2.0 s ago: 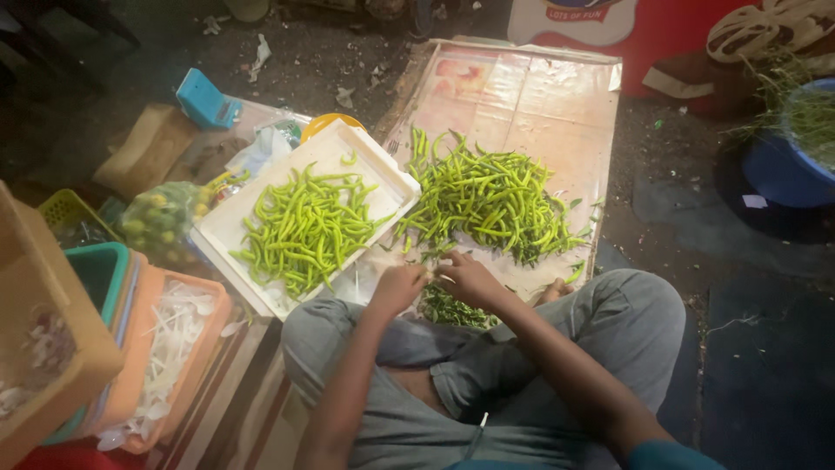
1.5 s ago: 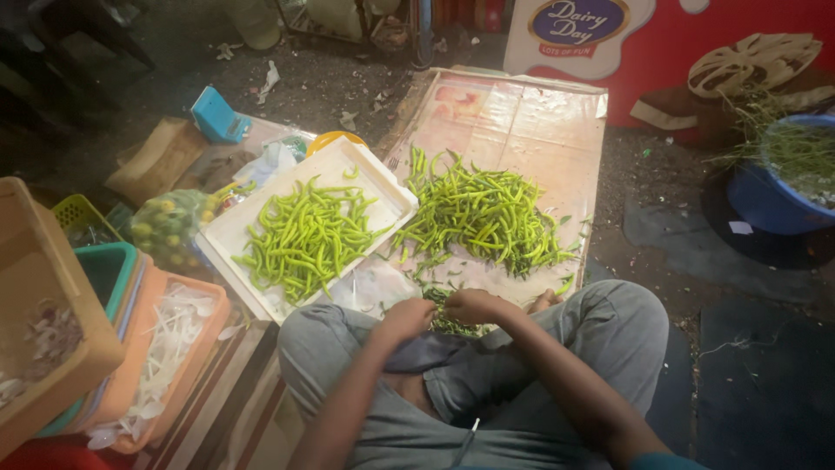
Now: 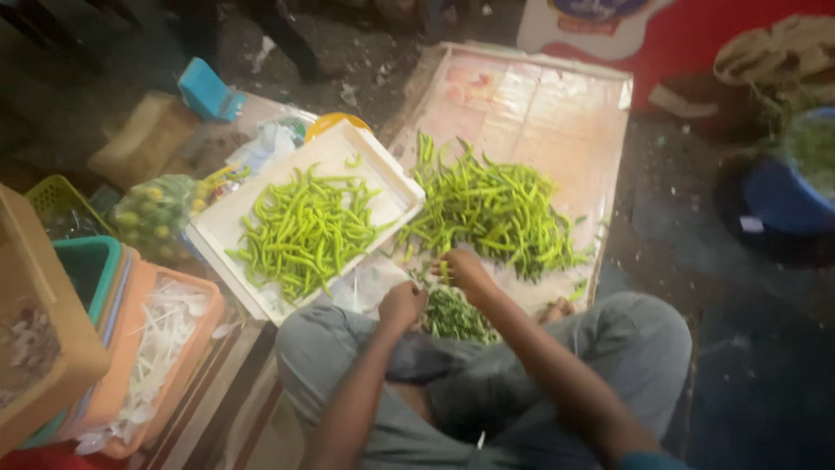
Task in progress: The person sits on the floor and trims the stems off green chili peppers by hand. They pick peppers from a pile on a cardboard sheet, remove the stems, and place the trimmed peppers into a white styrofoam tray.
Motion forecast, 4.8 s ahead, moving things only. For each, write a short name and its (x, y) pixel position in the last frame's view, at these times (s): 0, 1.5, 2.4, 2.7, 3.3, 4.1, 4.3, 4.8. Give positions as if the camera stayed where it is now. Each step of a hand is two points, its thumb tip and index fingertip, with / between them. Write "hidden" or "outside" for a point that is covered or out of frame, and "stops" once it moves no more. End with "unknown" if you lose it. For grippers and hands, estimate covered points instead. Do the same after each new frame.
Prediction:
handful of green chili peppers: hidden hidden hidden hidden (395, 267) (431, 311) (439, 300) (431, 296)
left hand: (424, 292)/(416, 296) (457, 291)/(463, 292) (448, 291)/(454, 301) (430, 282)/(439, 289) (398, 264)/(403, 262) (436, 306)/(440, 305) (445, 307)/(443, 304) (437, 285)/(443, 289)
right hand: (441, 253)/(436, 257) (461, 285)/(459, 280) (450, 297)/(459, 296) (460, 286)/(460, 276) (440, 267)/(440, 261) (444, 303)/(453, 297) (452, 304)/(464, 300) (437, 285)/(447, 289)

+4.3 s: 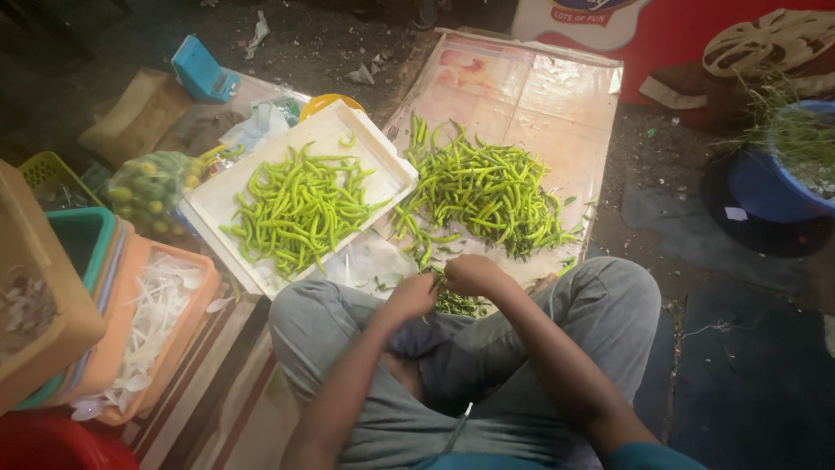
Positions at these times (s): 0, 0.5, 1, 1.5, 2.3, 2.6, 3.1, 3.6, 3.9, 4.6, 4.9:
handful of green chili peppers: (433, 281) (425, 277) (411, 268) (404, 244) (418, 259) (424, 259) (428, 254) (419, 261) (423, 249) (424, 256) (423, 271)
left hand: (439, 287)/(437, 285) (432, 266)/(437, 271) (413, 252)/(420, 251) (411, 244)/(413, 247) (430, 264)/(425, 239) (431, 263)/(436, 245) (425, 249)/(437, 234) (420, 248)/(432, 231) (435, 253)/(430, 225) (432, 254)/(439, 236) (430, 253)/(444, 242)
right hand: (446, 285)/(458, 282) (432, 265)/(441, 269) (438, 273)/(425, 261) (437, 252)/(436, 250) (438, 261)/(434, 264) (437, 263)/(434, 263) (440, 250)/(444, 260) (437, 254)/(432, 251) (440, 251)/(440, 255) (442, 254)/(439, 257) (452, 247)/(451, 250)

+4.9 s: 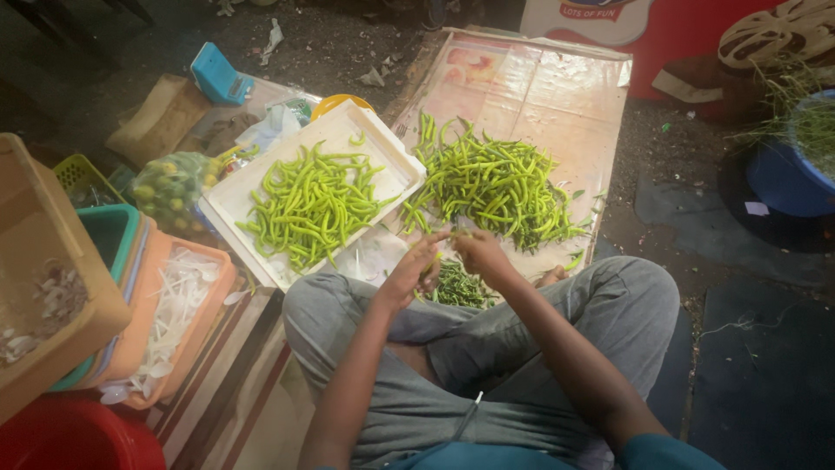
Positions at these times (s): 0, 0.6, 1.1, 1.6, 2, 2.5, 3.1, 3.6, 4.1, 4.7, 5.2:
handful of green chili peppers: (428, 265) (424, 256) (427, 260) (422, 261) (437, 273) (434, 263) (399, 252) (379, 262) (400, 258) (408, 253) (419, 255)
long green chili pepper: hidden hidden hidden hidden hidden hidden hidden hidden (483, 229) (433, 262) (437, 261)
left hand: (435, 247)/(449, 236) (435, 256)/(441, 251) (442, 261)/(444, 254) (435, 264)/(435, 257) (450, 279)/(448, 282) (444, 264)/(445, 270) (404, 237)/(406, 240) (374, 233)/(376, 248) (407, 239)/(408, 251) (423, 249)/(422, 251) (433, 255)/(434, 253)
right hand: (458, 242)/(456, 245) (448, 247)/(462, 248) (456, 245)/(455, 251) (459, 266)/(462, 272) (454, 268)/(459, 265) (449, 263)/(458, 261) (485, 252)/(487, 235) (481, 252)/(474, 211) (480, 218)/(481, 207) (438, 269)/(441, 273) (442, 263)/(447, 270)

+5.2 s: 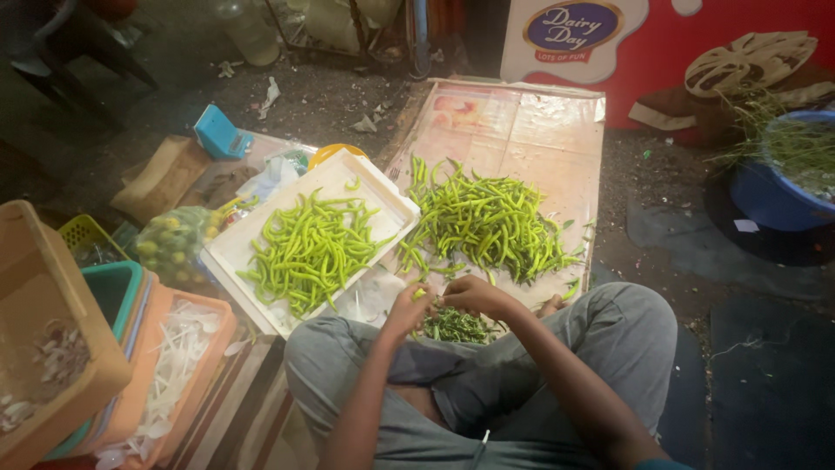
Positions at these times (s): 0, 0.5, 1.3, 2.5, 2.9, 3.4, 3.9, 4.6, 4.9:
handful of green chili peppers: (419, 294) (394, 287) (440, 301) (421, 294) (375, 297) (371, 296) (405, 287) (425, 303) (425, 303)
long green chili pepper: (437, 299) (432, 279) hidden hidden hidden hidden hidden hidden hidden
left hand: (432, 293)/(433, 291) (408, 283)/(410, 277) (454, 301)/(455, 303) (437, 296)/(436, 292) (385, 282)/(382, 284) (382, 283)/(377, 287) (418, 287)/(408, 276) (441, 301)/(446, 288) (441, 301)/(445, 285)
right hand: (442, 300)/(447, 307) (456, 280)/(456, 293) (465, 307)/(465, 306) (461, 286)/(461, 285) (506, 266)/(497, 257) (468, 284)/(468, 282) (448, 296)/(446, 296) (456, 298)/(453, 294) (456, 299)/(453, 294)

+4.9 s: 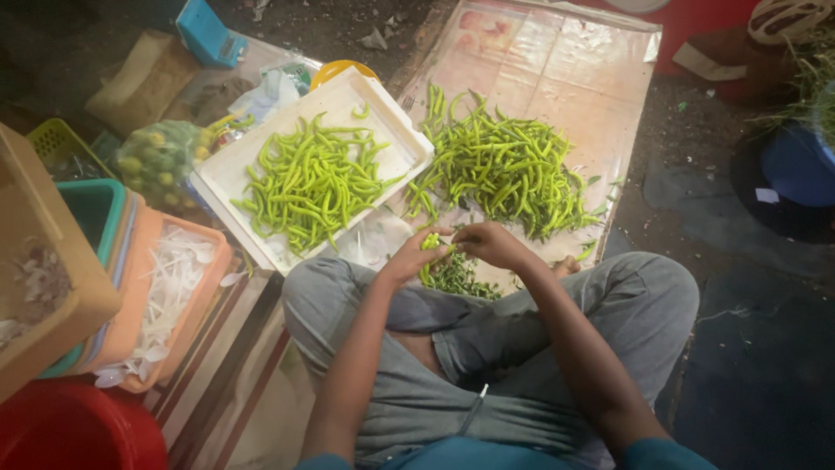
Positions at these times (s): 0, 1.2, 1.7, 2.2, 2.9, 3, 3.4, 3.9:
handful of green chili peppers: (428, 249) (416, 252) (412, 250) (415, 251) (414, 248) (414, 248) (402, 250) (403, 249)
left hand: (445, 249)/(450, 233) (431, 239)/(440, 234) (426, 237)/(434, 231) (428, 241)/(436, 235) (427, 236)/(433, 231) (428, 238)/(433, 232) (412, 234)/(419, 228) (420, 246)/(421, 237)
right hand: (460, 248)/(458, 242) (449, 242)/(452, 239) (452, 241)/(450, 226) (451, 246)/(453, 242) (449, 239)/(457, 235) (448, 241)/(456, 237) (492, 223)/(498, 226) (473, 194)/(476, 160)

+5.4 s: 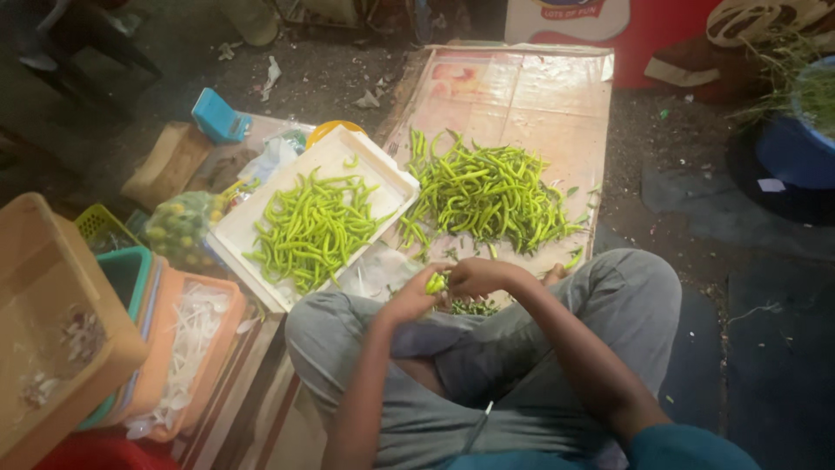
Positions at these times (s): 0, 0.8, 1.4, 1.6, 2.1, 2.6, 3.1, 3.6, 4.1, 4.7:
handful of green chili peppers: (434, 283) (407, 283) (398, 271) (406, 269) (435, 291) (426, 297) (409, 286) (415, 283) (430, 285) (425, 278)
green chili pepper: hidden hidden hidden hidden hidden hidden (500, 260) (464, 247) (441, 276) hidden
left hand: (445, 297)/(453, 266) (413, 264)/(411, 253) (413, 264)/(408, 251) (421, 265)/(415, 246) (450, 297)/(444, 300) (446, 281)/(444, 292) (415, 269)/(417, 270) (429, 280)/(427, 269) (445, 281)/(443, 272) (437, 277)/(429, 265)
right hand: (455, 292)/(456, 300) (489, 235)/(480, 204) (477, 235)/(475, 233) (453, 261)/(451, 260) (464, 288)/(465, 296) (448, 287)/(461, 283) (502, 270)/(498, 251) (474, 256)/(469, 251) (458, 283)/(459, 278) (471, 266)/(465, 246)

